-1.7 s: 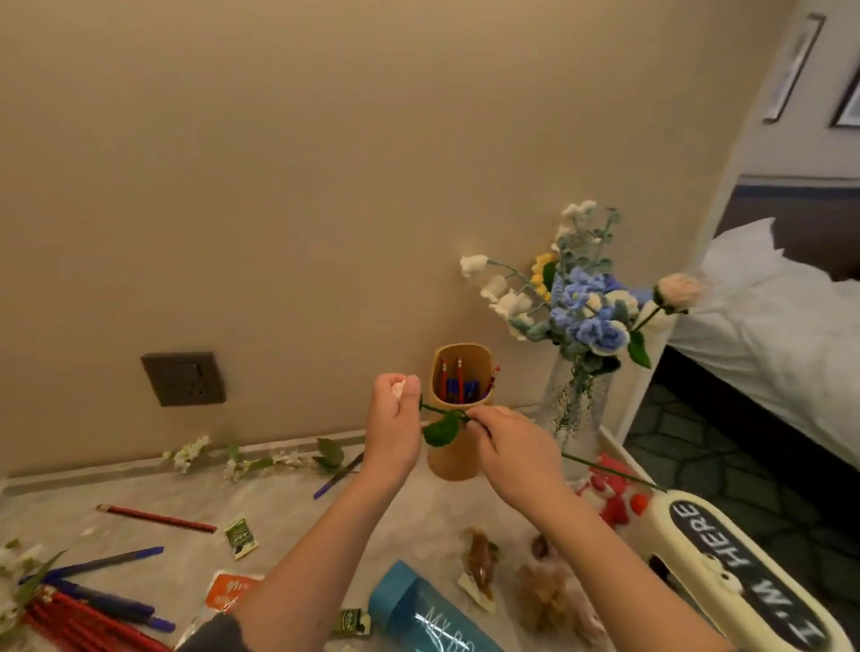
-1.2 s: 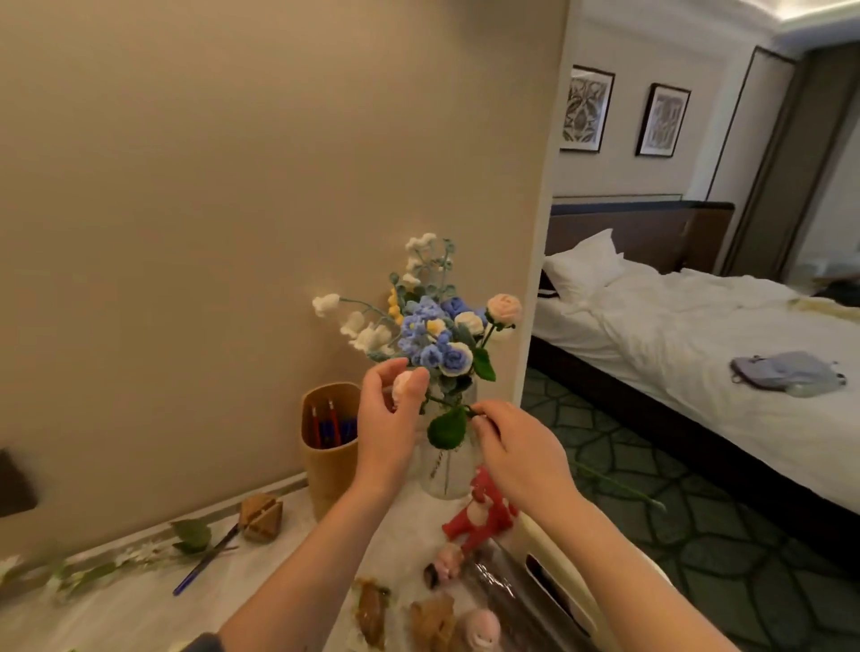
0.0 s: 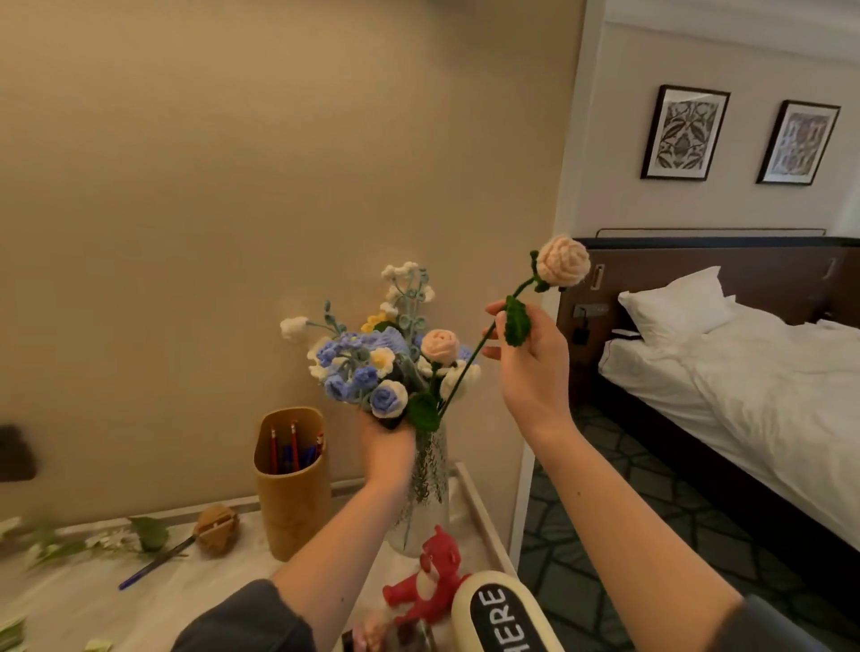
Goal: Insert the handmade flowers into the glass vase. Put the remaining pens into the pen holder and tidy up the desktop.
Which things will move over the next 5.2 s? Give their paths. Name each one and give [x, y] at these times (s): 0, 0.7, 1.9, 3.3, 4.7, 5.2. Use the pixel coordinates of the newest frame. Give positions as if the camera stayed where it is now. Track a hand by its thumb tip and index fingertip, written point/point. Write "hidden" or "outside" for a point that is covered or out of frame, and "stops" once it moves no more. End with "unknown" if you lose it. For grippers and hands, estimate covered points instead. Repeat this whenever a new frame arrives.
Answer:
pink crochet rose: [544, 278] [505, 312] [474, 364] stops
left hand: [410, 407]/[385, 392] [407, 392]/[378, 386] [356, 474]/[358, 454] outside outside outside
right hand: [505, 320]/[489, 305] [479, 363]/[467, 350] [426, 464]/[412, 462] outside outside outside

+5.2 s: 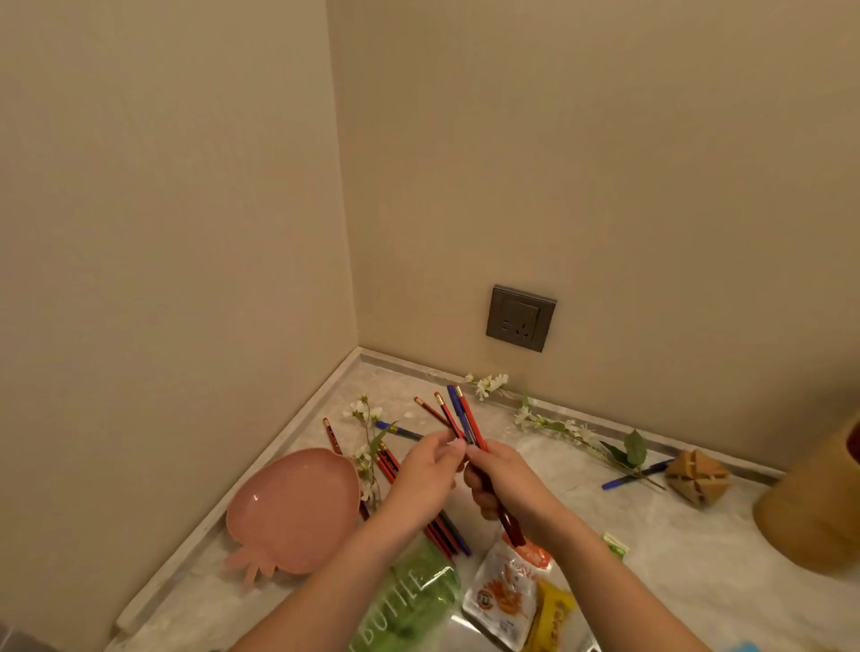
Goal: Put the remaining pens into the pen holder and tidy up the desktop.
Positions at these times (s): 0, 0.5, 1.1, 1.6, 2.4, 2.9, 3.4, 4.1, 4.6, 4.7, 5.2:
bunch of red pencils and blue pens: [481, 460] [759, 432] outside outside outside stops
blue ballpoint pen: [636, 475] [636, 475] [636, 475] [636, 475] [636, 475] [620, 474] [570, 426] [436, 439] [449, 431] [457, 431] [591, 383]
blue ballpoint pen: [400, 432] [400, 432] [400, 432] [400, 432] [400, 432] [400, 432] [400, 432] [422, 459] [422, 455] [428, 453] [575, 424]
red pencil: [433, 413] [433, 413] [433, 413] [433, 413] [433, 413] [433, 413] [433, 413] [448, 417] [454, 441] [460, 441] [592, 446]
left hand: [461, 438]/[467, 432] [778, 406]/[803, 398] outside outside [600, 488]/[608, 461] [579, 484]/[593, 466] [543, 429]/[559, 436] [414, 425]/[411, 418] [413, 420]/[413, 411] [420, 418]/[420, 409] [584, 398]/[600, 399]
right hand: [466, 446]/[459, 461] [750, 416]/[723, 420] outside outside [628, 485]/[606, 461] [620, 475]/[608, 467] [585, 418]/[583, 411] [437, 438]/[453, 419] [464, 444]/[465, 437] [474, 448]/[475, 440] [588, 402]/[576, 411]

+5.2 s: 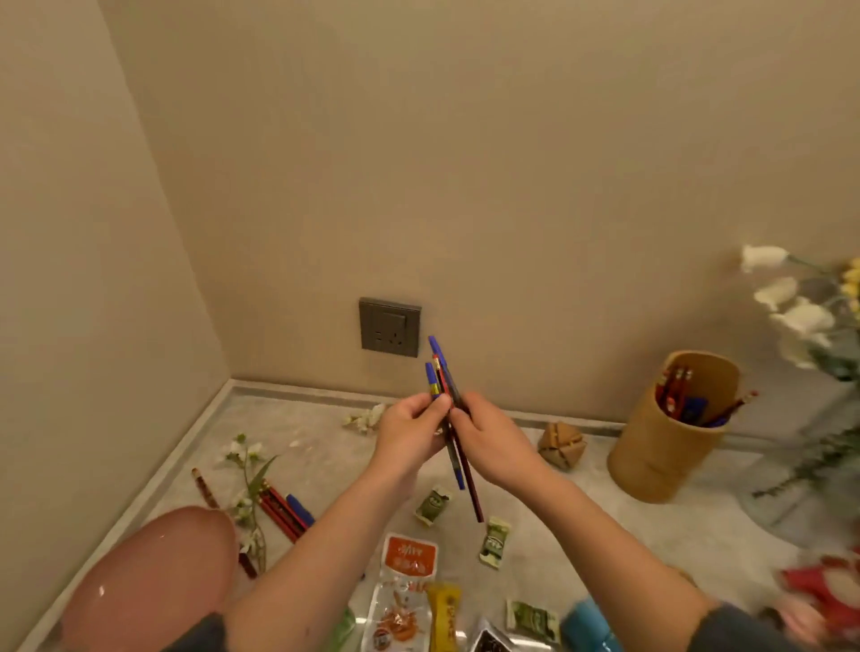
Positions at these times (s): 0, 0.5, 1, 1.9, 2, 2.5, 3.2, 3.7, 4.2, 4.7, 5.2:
blue ballpoint pen: [449, 386] [723, 358] [768, 348] hidden hidden hidden hidden hidden hidden hidden hidden
blue ballpoint pen: [445, 425] [679, 385] [734, 361] hidden hidden hidden hidden hidden hidden hidden hidden
red pencil: [458, 444] [699, 370] [737, 363] hidden hidden hidden hidden hidden hidden hidden hidden
bunch of two red pencils and a blue pen: [289, 509] [289, 509] [289, 509] [289, 509] [289, 509] [289, 509] [289, 509] [312, 533] [321, 522] [330, 500] [419, 484]
left hand: [445, 401]/[459, 399] [703, 367]/[708, 359] [757, 357]/[783, 350] [603, 406]/[617, 382] [551, 417]/[562, 394] [339, 482]/[344, 456] [291, 539]/[288, 509] [290, 546]/[284, 513] [293, 545]/[288, 509] [302, 525]/[297, 499] [397, 426]/[411, 443]
right hand: [448, 404]/[441, 414] [697, 385]/[695, 374] [756, 368]/[743, 366] [657, 412]/[673, 371] [606, 414]/[616, 376] [393, 468]/[382, 444] [318, 529]/[320, 503] [316, 540]/[324, 510] [317, 528]/[332, 512] [326, 493]/[337, 509] [415, 475]/[417, 510]

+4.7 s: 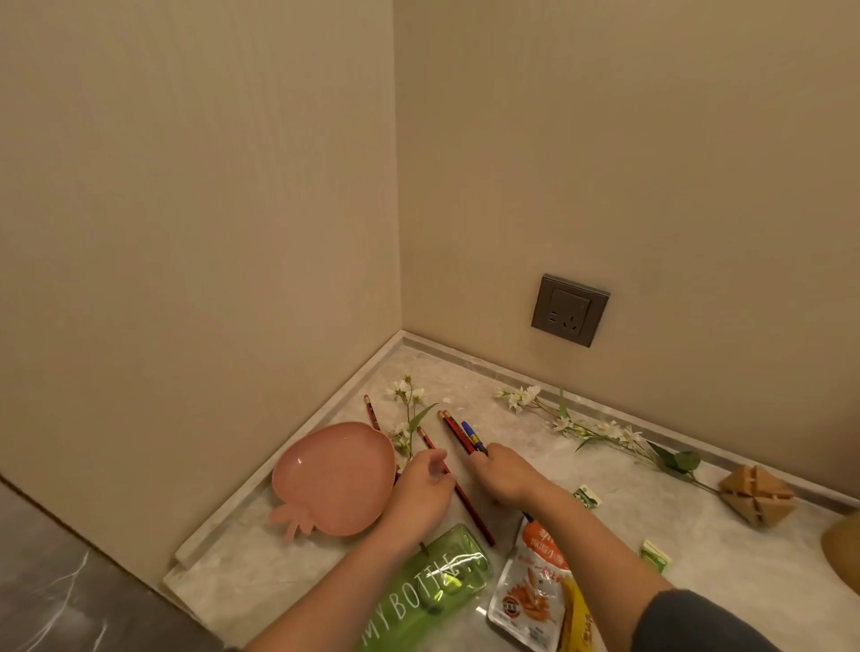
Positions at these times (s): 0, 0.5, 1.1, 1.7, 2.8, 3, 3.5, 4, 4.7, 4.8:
bunch of two red pencils and a blue pen: [481, 457] [588, 466] outside outside outside outside hidden hidden hidden hidden
red pencil: [374, 417] [374, 417] [374, 417] [374, 417] [374, 417] [374, 417] [374, 417] [398, 473] [397, 428] [407, 426]
left hand: [447, 472]/[445, 448] [564, 407]/[577, 429] outside outside outside [850, 455]/[843, 420] [492, 418]/[489, 397] [399, 409]/[403, 395] [390, 419]/[383, 362] [397, 416]/[384, 361]
right hand: [472, 452]/[479, 470] [581, 460]/[581, 494] outside outside outside outside [511, 424]/[507, 410] [435, 440]/[435, 437] [436, 439]/[453, 448] [444, 431]/[456, 440]

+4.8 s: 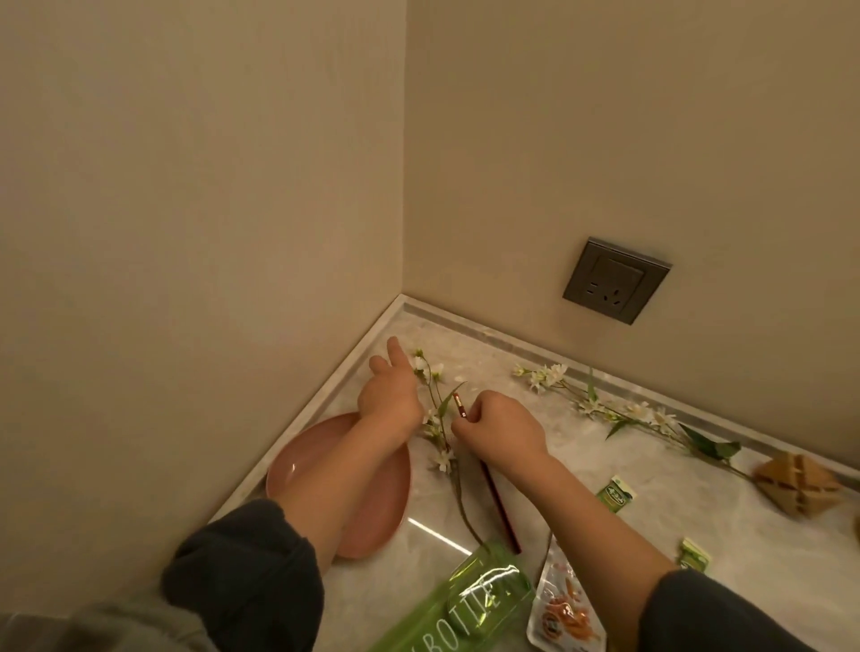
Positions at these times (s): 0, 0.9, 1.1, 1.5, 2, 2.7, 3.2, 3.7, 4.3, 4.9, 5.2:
red pencil: [415, 409] [617, 398] [750, 427] outside outside outside outside outside outside hidden hidden
red pencil: [488, 475] [644, 403] [802, 435] outside outside outside outside outside outside hidden hidden
white blossom sprig: [438, 428] [438, 428] [438, 428] [438, 428] [438, 428] [438, 428] [438, 428] [438, 428] [438, 428] [465, 416] [466, 415]
left hand: [405, 402]/[387, 337] [637, 357]/[660, 320] [793, 399]/[822, 350] outside outside outside outside outside [792, 455]/[849, 440] [468, 415]/[472, 394] [460, 419]/[466, 407]
right hand: [463, 421]/[475, 430] [659, 347]/[651, 337] [824, 386]/[809, 369] outside outside outside outside outside outside [510, 457]/[512, 433] [476, 458]/[484, 434]

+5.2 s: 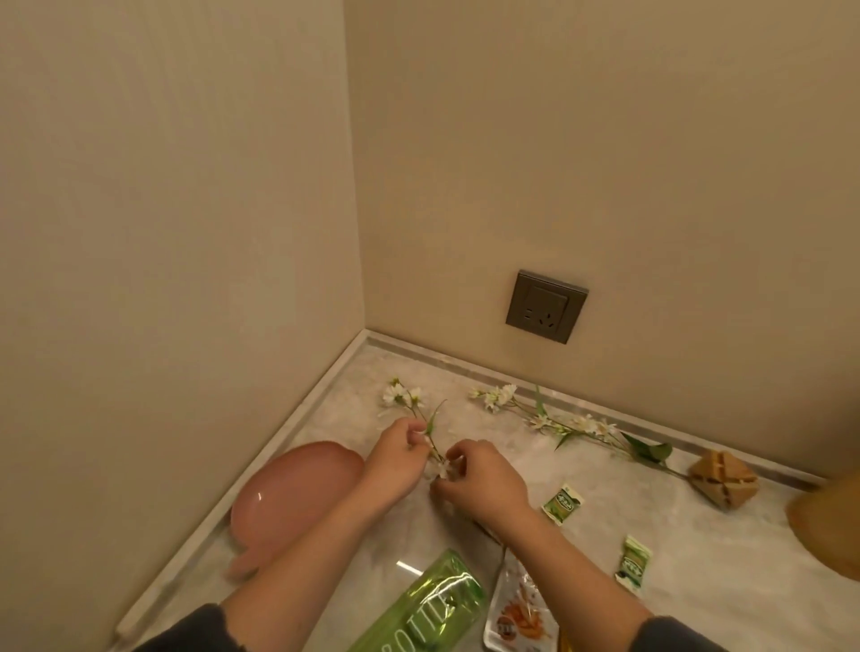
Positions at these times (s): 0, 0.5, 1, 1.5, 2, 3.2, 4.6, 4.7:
white blossom sprig: [427, 437] [475, 391] [504, 393] [506, 391] [556, 339] outside outside outside
white blossom sprig: [571, 426] [571, 426] [575, 427] [568, 422] [634, 374] outside outside outside
left hand: [421, 441]/[426, 429] [477, 411]/[482, 423] [521, 411]/[519, 414] [522, 412]/[518, 405] [582, 370]/[579, 360] outside outside outside
right hand: [435, 476]/[444, 453] [483, 431]/[481, 425] [570, 433]/[564, 408] [576, 429]/[565, 414] [634, 378]/[633, 373] outside outside outside

